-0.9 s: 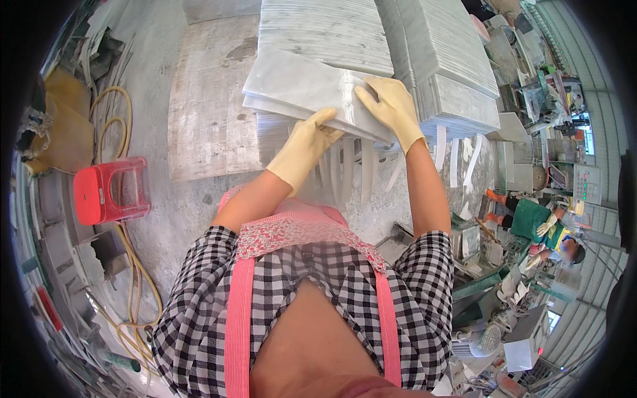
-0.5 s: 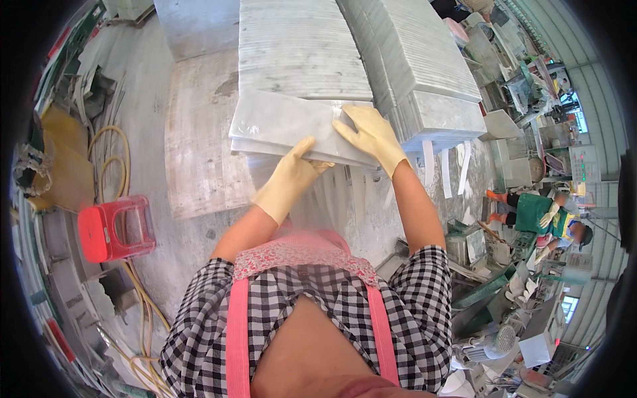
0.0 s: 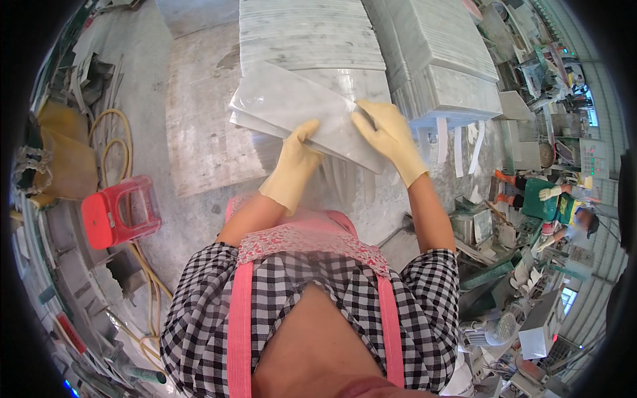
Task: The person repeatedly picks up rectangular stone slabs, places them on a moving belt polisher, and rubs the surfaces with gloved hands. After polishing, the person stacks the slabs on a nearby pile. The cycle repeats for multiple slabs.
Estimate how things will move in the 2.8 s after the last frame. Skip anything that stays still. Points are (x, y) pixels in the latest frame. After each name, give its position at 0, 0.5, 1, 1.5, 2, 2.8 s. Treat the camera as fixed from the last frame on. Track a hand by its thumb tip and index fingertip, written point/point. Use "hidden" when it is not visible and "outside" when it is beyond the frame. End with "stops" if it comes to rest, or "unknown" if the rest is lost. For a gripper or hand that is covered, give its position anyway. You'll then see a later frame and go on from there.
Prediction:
bunch of glossy grey rectangular stone slabs: (307, 114) (303, 123) (237, 157) (209, 185) (211, 185) (203, 196)
left hand: (313, 121)/(321, 113) (301, 126)/(302, 114) (232, 171)/(233, 147) (206, 202)/(197, 181) (207, 200)/(205, 180) (197, 212)/(197, 190)
right hand: (357, 115)/(362, 109) (350, 107)/(339, 87) (325, 112)/(328, 82) (281, 111)/(276, 88) (259, 132)/(257, 115) (255, 136)/(253, 115)

